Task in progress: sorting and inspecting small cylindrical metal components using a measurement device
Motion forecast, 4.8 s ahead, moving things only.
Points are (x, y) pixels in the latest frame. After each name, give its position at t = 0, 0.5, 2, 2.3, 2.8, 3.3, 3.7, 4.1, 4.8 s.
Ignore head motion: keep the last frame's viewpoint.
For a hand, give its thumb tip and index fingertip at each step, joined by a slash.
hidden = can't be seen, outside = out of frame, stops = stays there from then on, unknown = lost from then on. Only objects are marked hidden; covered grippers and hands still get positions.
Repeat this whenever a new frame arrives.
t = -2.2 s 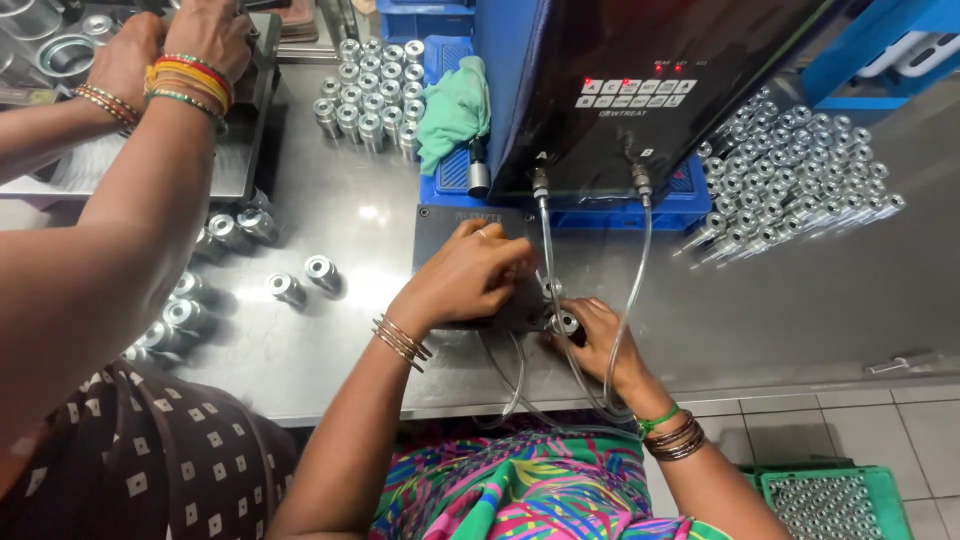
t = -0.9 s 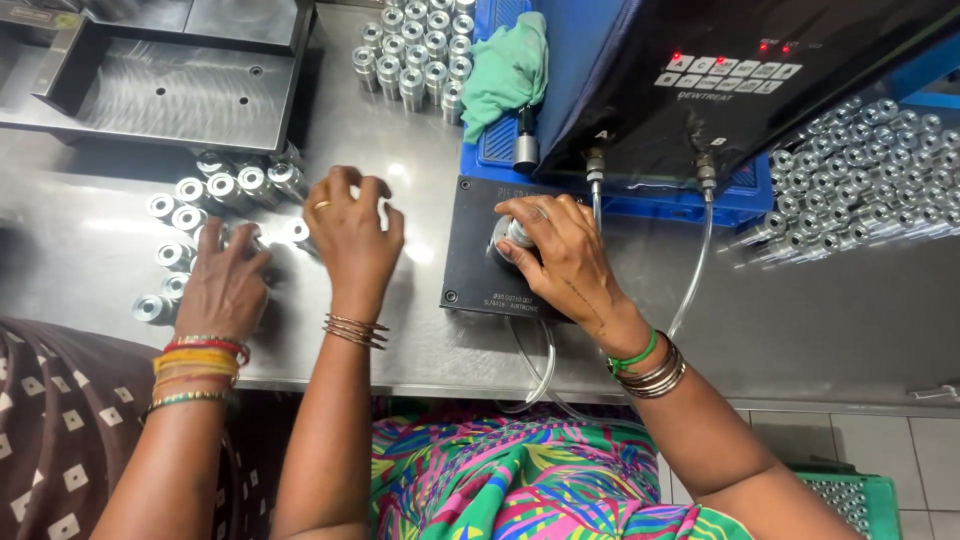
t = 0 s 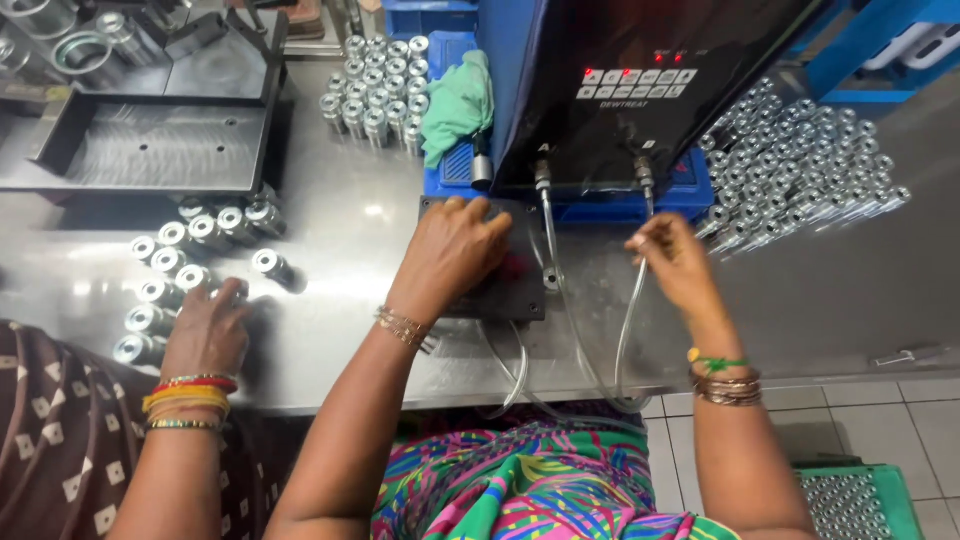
small steel cylinder: (554, 279) (545, 283) (469, 249) (504, 236) (503, 239) (500, 239) (504, 234) (502, 216) (506, 226)
bunch of steel cylinders: (726, 229) (726, 229) (726, 229) (726, 229) (726, 229) (726, 229) (727, 241) (714, 264) (607, 305)
left hand: (499, 238)/(490, 225) (515, 237)/(493, 226) (445, 202)/(425, 205) (513, 239)/(496, 225) (505, 251)/(505, 237) (499, 252)/(503, 234) (504, 245)/(506, 228) (509, 240)/(510, 220) (508, 236)/(508, 221)
right hand: (641, 231)/(646, 222) (541, 298)/(542, 260) (475, 270)/(470, 221) (792, 184)/(797, 175) (719, 142)/(713, 138) (725, 137)/(722, 132) (730, 168)/(725, 173) (729, 194)/(725, 206) (646, 247)/(651, 241)

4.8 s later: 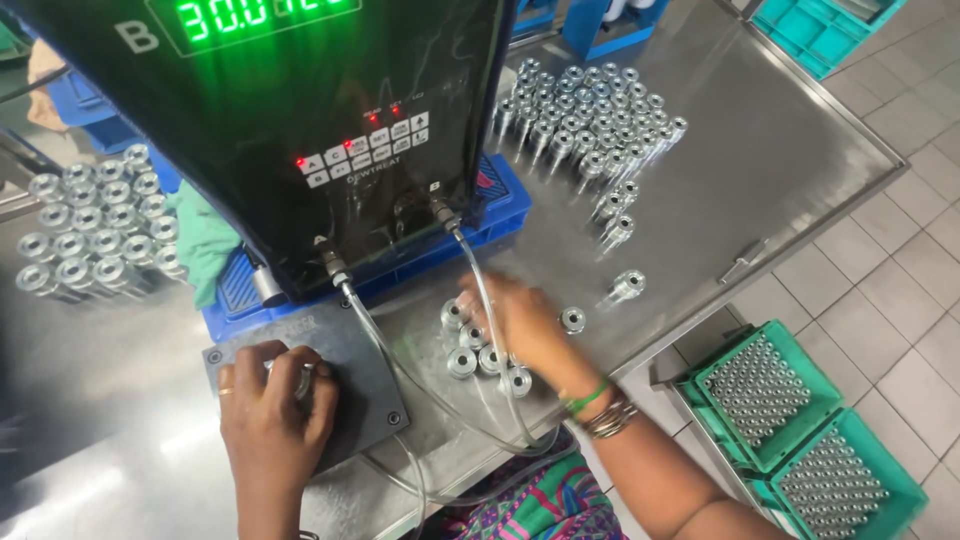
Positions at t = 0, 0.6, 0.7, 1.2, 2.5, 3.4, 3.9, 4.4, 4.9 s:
small steel cylinder: (298, 381) (305, 389) (306, 388) (307, 388) (308, 385) (305, 389) (304, 390) (289, 401) (290, 401)
bunch of steel cylinders: (483, 342) (473, 359) stops
bunch of steel cylinders: (607, 159) (606, 149) (606, 147) (596, 150) (496, 303) (509, 320) stops
small steel cylinder: hidden hidden hidden hidden (463, 271) (463, 271) (453, 270) (516, 231) (537, 221)
small steel cylinder: hidden hidden hidden hidden (570, 276) (556, 310) (544, 317) (528, 327) (528, 327)
left hand: (320, 372)/(310, 358) (328, 382)/(315, 366) (329, 382)/(315, 366) (332, 383)/(316, 368) (335, 381)/(324, 367) (331, 382)/(320, 371) (328, 388)/(316, 375) (309, 389)/(272, 368) (314, 384)/(273, 383)
right hand: (478, 289)/(482, 277) (572, 162)/(593, 136) (569, 159)/(594, 135) (565, 154)/(581, 130) (480, 293)/(487, 275) (559, 317)/(563, 287) (445, 284)/(447, 265) (515, 213)/(504, 217) (555, 188)/(531, 189)

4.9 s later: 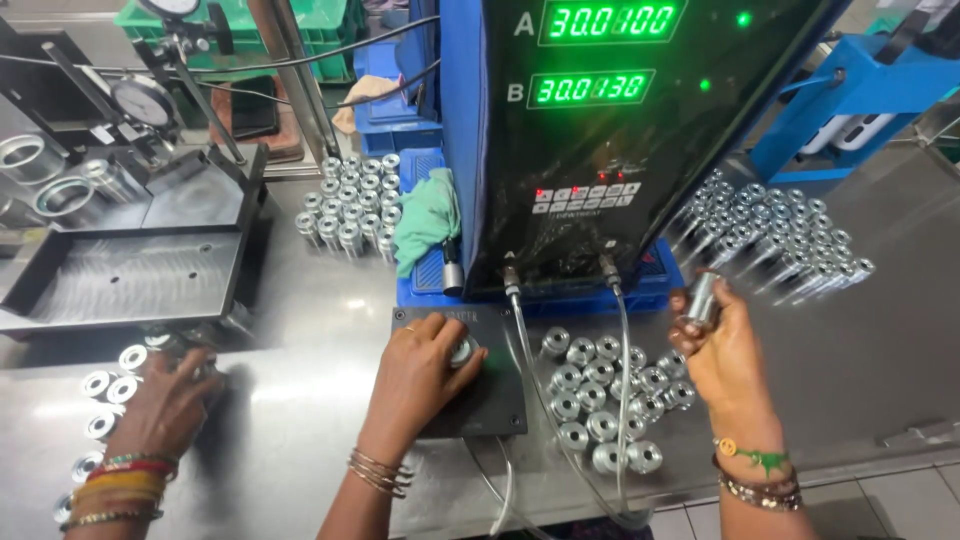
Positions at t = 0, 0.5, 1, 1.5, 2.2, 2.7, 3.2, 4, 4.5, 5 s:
small steel cylinder: (461, 353) (433, 322) (292, 379) (284, 374) (298, 378) (298, 378) (298, 378) (298, 378) hidden hidden
small steel cylinder: (702, 300) (519, 319) (444, 346) (438, 351) (465, 344) (460, 337) (462, 327) (439, 302) (365, 241) (360, 242)
small steel cylinder: (679, 395) (679, 395) (679, 395) (679, 395) (679, 395) (677, 362) (721, 362) (754, 368) (744, 372) (604, 330)
left hand: (480, 349)/(453, 335) (461, 312)/(430, 309) (312, 365)/(291, 373) (305, 358)/(287, 356) (490, 337)/(449, 323) (474, 354)/(469, 326) (481, 344)/(472, 329) (457, 296)/(427, 293) (371, 261)/(348, 234) (340, 294)/(355, 290)
right hand: (725, 282)/(701, 276) (508, 327)/(508, 295) (437, 358)/(433, 314) (433, 367)/(428, 316) (693, 408)/(696, 359) (697, 400)/(676, 347) (707, 371)/(733, 350) (765, 357)/(768, 353) (749, 358)/(752, 356) (593, 341)/(600, 296)

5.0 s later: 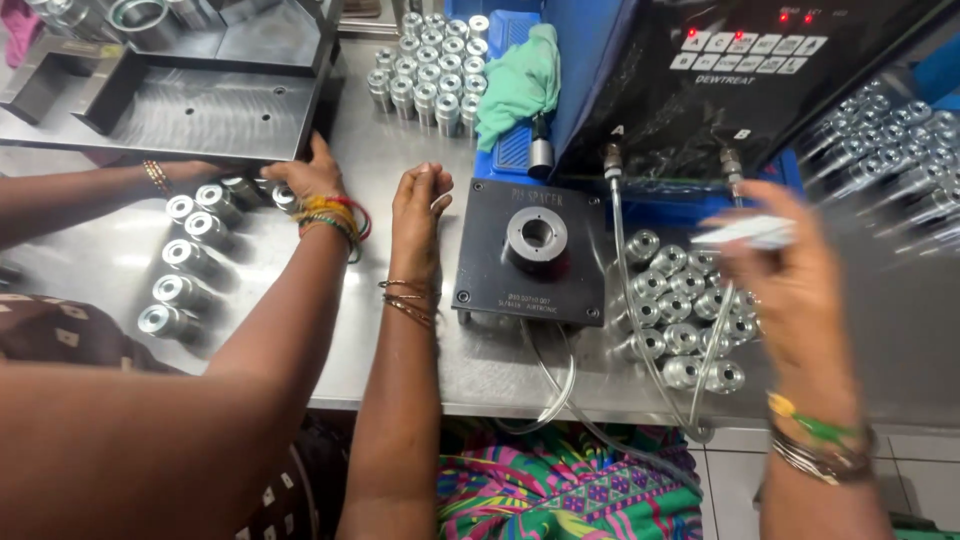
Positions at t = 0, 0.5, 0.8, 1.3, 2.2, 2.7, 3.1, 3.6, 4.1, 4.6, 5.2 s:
small steel cylinder: (750, 233) (532, 226) (534, 225) (545, 232) (565, 228) (561, 230) (482, 169) (301, 260) stops
small steel cylinder: (781, 324) (781, 324) (781, 324) (781, 324) (776, 318) (839, 309) (614, 217) (549, 229) (563, 228) (577, 227) (570, 220)
small steel cylinder: hidden hidden hidden hidden hidden (758, 294) (758, 294) (758, 294) (758, 294) (758, 294) (795, 290)
left hand: (428, 171)/(442, 170) (430, 163)/(447, 172) (432, 165)/(449, 174) (476, 180)/(479, 191) (587, 243)/(564, 221) (584, 242)/(553, 217) (519, 166)/(481, 161) (405, 234)/(397, 223) (576, 180)/(558, 166) (567, 233)/(573, 221) (575, 238)/(572, 207)
right hand: (726, 247)/(743, 196) (521, 240)/(512, 189) (520, 246)/(505, 193) (776, 255)/(779, 230) (757, 333)/(777, 292) (828, 301)/(844, 279) (593, 232)/(598, 185) (535, 251)/(528, 198) (547, 264)/(548, 202) (757, 341)/(750, 288) (766, 310)/(794, 279)

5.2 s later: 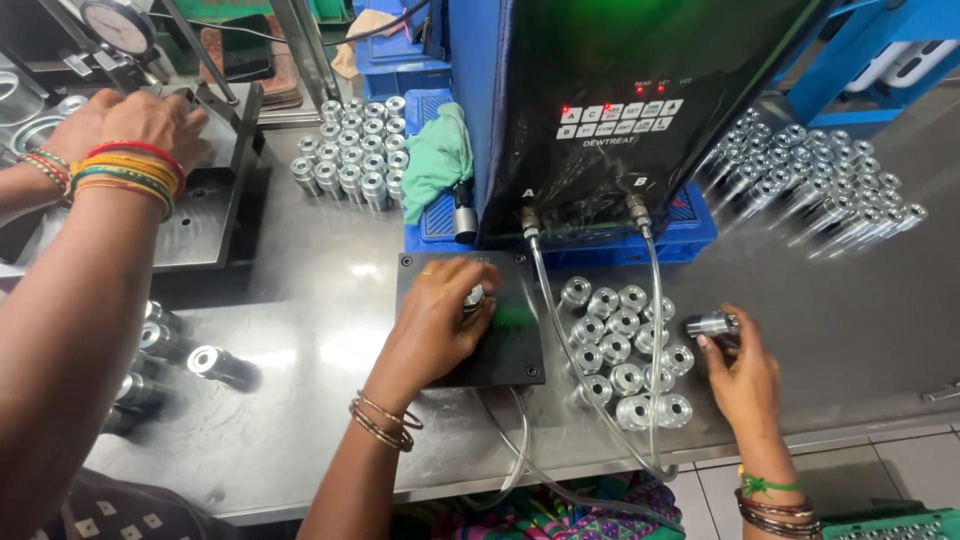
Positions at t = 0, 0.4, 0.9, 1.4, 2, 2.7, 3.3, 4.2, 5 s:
small steel cylinder: (474, 295) (473, 280) (316, 328) (237, 352) (237, 352) (237, 352) (237, 352) (237, 352) hidden
small steel cylinder: (711, 324) (732, 300) (464, 292) (445, 293) (448, 306) (437, 296) (440, 308) (463, 290) (311, 319)
small steel cylinder: (677, 360) (677, 360) (677, 360) (677, 360) (677, 360) (677, 360) (677, 360) (722, 340) (468, 282)
left hand: (493, 304)/(486, 274) (510, 276)/(473, 266) (336, 318)/(316, 318) (433, 237)/(418, 231) (405, 245)/(414, 243) (403, 253)/(417, 251) (487, 285)/(452, 265) (494, 291)/(471, 268) (347, 299)/(314, 304)
right hand: (699, 339)/(717, 307) (731, 307)/(750, 274) (471, 310)/(472, 254) (465, 326)/(453, 262) (449, 304)/(442, 252) (456, 312)/(440, 262) (631, 289)/(632, 274) (704, 356)/(728, 322) (461, 302)/(463, 248)

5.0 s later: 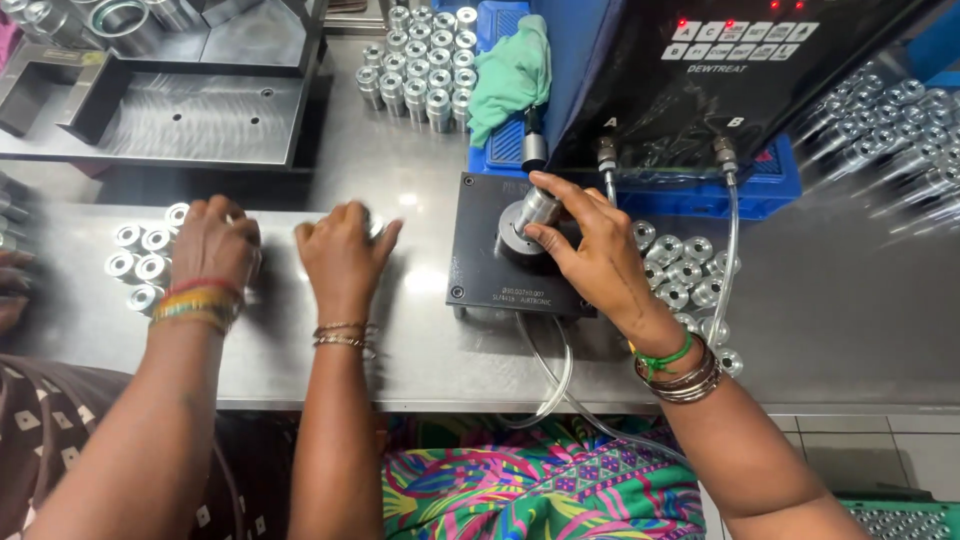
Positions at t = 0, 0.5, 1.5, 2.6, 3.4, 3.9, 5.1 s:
small steel cylinder: (369, 231) (313, 237) (313, 237) (313, 237) (313, 237) (313, 237) hidden
small steel cylinder: (537, 210) (530, 223) (539, 209) hidden (352, 242) (352, 242) hidden
small steel cylinder: (726, 361) (753, 352) (810, 333) (524, 224) (546, 210) (545, 221) (272, 259)
small steel cylinder: (720, 326) (720, 326) (720, 326) (720, 326) (720, 326) (719, 325) (514, 220)
left hand: (399, 219)/(365, 221) (522, 178)/(489, 182) (572, 211)/(549, 202) (408, 198)/(393, 201) (541, 240)/(551, 226) (573, 224)/(531, 210) (437, 167)/(421, 162)
right hand: (526, 231)/(536, 171) (566, 251)/(566, 201) (785, 348)/(811, 309) (525, 256)/(508, 201) (730, 341)/(716, 281) (715, 308)/(731, 266) (514, 250)/(511, 181)

